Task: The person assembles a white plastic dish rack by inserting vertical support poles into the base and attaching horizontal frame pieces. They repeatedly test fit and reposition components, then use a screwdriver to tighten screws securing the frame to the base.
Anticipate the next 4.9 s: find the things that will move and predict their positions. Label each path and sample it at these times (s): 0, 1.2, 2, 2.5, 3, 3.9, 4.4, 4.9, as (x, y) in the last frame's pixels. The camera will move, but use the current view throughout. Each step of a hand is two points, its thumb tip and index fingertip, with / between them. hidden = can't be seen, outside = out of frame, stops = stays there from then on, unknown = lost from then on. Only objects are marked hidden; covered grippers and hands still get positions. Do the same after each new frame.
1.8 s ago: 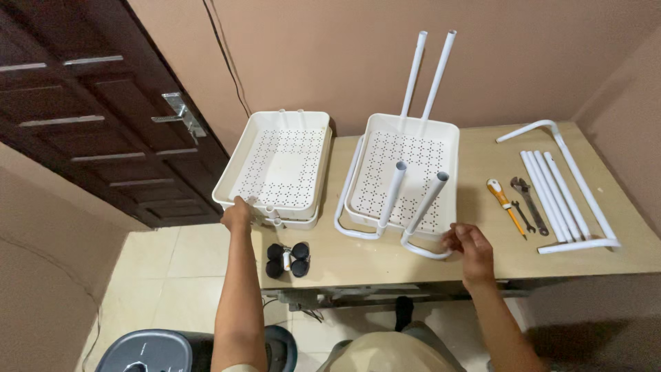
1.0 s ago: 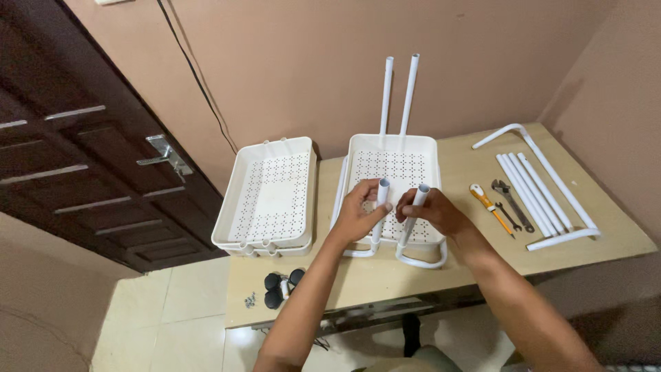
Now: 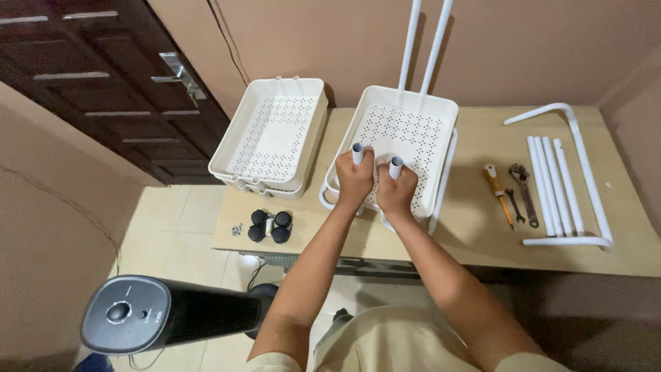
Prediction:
white support pole: (357, 170) (357, 173) (359, 173) (356, 179) (359, 183) (363, 187) stops
white support pole: (393, 183) (396, 183) (396, 182) (395, 189) (398, 193) stops
left hand: (371, 149)/(369, 166) (367, 170)/(368, 188) (380, 150)/(373, 173) (373, 152)/(364, 177) (380, 159)/(372, 182) (379, 159)/(374, 182) (386, 166)/(378, 185) (381, 162)/(373, 183)
right hand: (383, 166)/(382, 178) (382, 169)/(383, 180) (384, 174)/(387, 186) (383, 173)/(385, 188) (385, 195)/(394, 203) (390, 184)/(397, 200) (391, 206)/(409, 204) (387, 189)/(404, 200)

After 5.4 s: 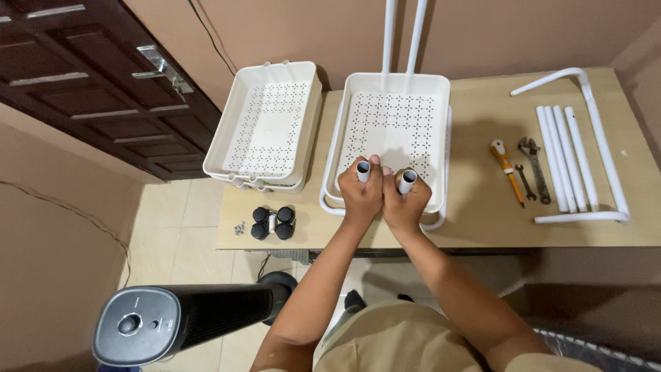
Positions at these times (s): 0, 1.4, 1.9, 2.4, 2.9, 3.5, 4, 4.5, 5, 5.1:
white perforated basket with tube base frame: (393, 139) (374, 135) (371, 122) (388, 110) (394, 110) (393, 128) (401, 154) (416, 154) (414, 147) (413, 148)
white support pole: (362, 182) (369, 188) (370, 196) (373, 195) (376, 185) (371, 180) (441, 189) (510, 171) stops
white support pole: (405, 189) (403, 189) (402, 188) (415, 178) (422, 174) (414, 186) (496, 178) (551, 135) (552, 122) (552, 122)
left hand: (377, 158)/(371, 180) (382, 170)/(368, 189) (380, 170)/(371, 188) (377, 161)/(372, 177) (383, 152)/(380, 172) (392, 169)/(380, 181) (461, 211)/(448, 180) (408, 193)/(397, 172) (450, 177)/(437, 149) (453, 174)/(438, 147)
right hand: (390, 170)/(396, 191) (389, 207)/(398, 208) (395, 216)/(415, 201) (396, 198)/(412, 193) (403, 190)/(422, 185) (403, 192)/(407, 189) (475, 177)/(483, 188) (544, 115)/(551, 126) (543, 116)/(553, 128) (538, 120)/(547, 131)

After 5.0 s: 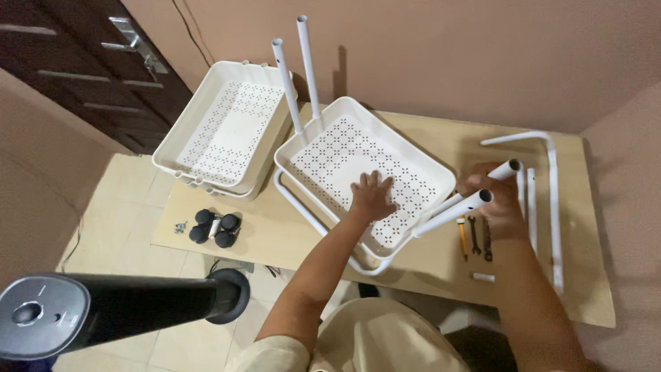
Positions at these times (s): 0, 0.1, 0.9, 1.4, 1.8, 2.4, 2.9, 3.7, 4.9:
white support pole: (450, 214) (450, 214) (446, 224) (444, 230) (448, 222) (445, 227) (442, 219) (553, 222) (534, 193)
left hand: (398, 209)/(391, 178) (402, 207)/(394, 176) (418, 194)/(399, 166) (424, 202)/(398, 166) (424, 198)/(397, 163) (424, 196)/(397, 161) (421, 196)/(396, 159) stops
right hand: (477, 176)/(485, 188) (471, 179)/(479, 191) (445, 226)/(440, 235) (437, 203)/(436, 219) (431, 206)/(441, 214) (426, 209)/(430, 226) (433, 191)/(429, 211) (551, 203)/(531, 195) (534, 175)/(541, 175)

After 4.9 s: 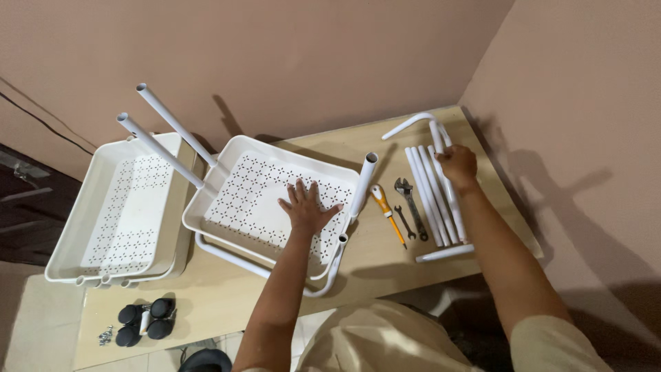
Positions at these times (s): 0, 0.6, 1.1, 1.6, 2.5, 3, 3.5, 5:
white support pole: (446, 170) (450, 191) (450, 188) (451, 189) (446, 186) stops
left hand: (342, 209)/(312, 182) (341, 209)/(313, 182) (342, 209)/(313, 181) (343, 209)/(314, 182) (350, 211)/(332, 182) (347, 209)/(332, 184) (346, 205)/(331, 181) (346, 209)/(330, 187)
right hand: (436, 156)/(443, 154) (431, 172)/(438, 169) (432, 170)/(439, 168) (437, 166)/(441, 168) (362, 219)/(348, 216) (342, 203)/(345, 211) (341, 191)/(348, 199) (348, 205)/(347, 218)

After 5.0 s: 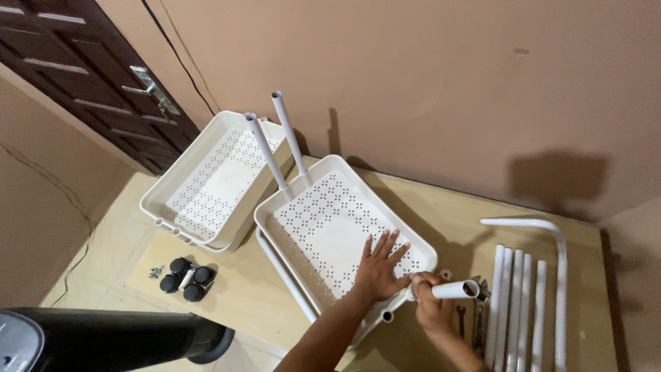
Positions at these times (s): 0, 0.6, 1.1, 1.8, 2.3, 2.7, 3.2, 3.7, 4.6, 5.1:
white perforated basket with tube base frame: (343, 243) (342, 243) (349, 243) (342, 243) (341, 248) (339, 247) (340, 246) (341, 248) (342, 247) (326, 249)
white support pole: (444, 291) (441, 292) (503, 322) (555, 271) (509, 300) (512, 302) (522, 309) (521, 307) (531, 315) (518, 310)
left hand: (413, 278)/(406, 244) (412, 279)/(405, 244) (416, 277)/(409, 243) (417, 276)/(411, 242) (418, 275)/(412, 241) (417, 272)/(411, 239) (417, 271)/(411, 238) (417, 272)/(411, 238) (413, 275)/(406, 242) (286, 198)/(263, 179)
right hand: (418, 279)/(411, 292) (415, 306)/(415, 297) (450, 287)/(446, 284) (549, 286)/(535, 276) (509, 299)/(518, 297) (508, 305)/(516, 307) (513, 315)/(522, 313) (508, 304)/(515, 305) (512, 304)/(524, 306) (401, 259)/(427, 243)

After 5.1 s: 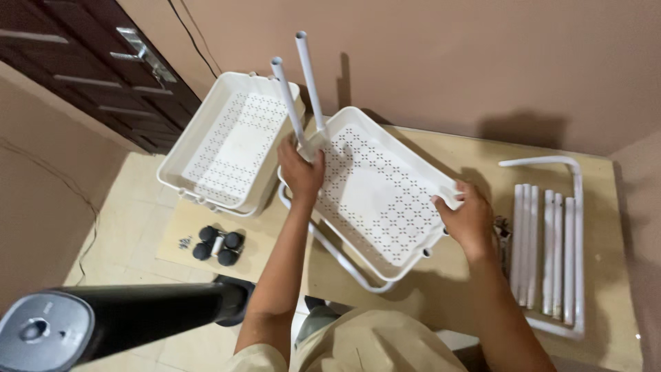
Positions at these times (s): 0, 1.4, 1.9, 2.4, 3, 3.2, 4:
white perforated basket with tube base frame: (374, 194) (367, 194) (351, 196) (330, 183) (347, 177) (349, 185) (343, 196)
white support pole: (290, 104) (263, 189) (274, 189) (279, 183) (303, 188) stops
white support pole: (311, 82) (311, 82) (311, 82) (273, 144) (279, 147) (283, 148) (275, 154)
left hand: (319, 151)/(294, 134) (277, 205)/(271, 199) (264, 177)/(252, 159) (282, 145)/(281, 150) (293, 147)/(287, 161) (296, 149)/(291, 162) (273, 167)/(278, 155)
right hand: (437, 201)/(460, 183) (447, 173)/(455, 151) (305, 201)/(300, 164) (247, 181)/(254, 177) (264, 189)/(283, 198) (268, 187)/(282, 201) (264, 186)/(278, 202)

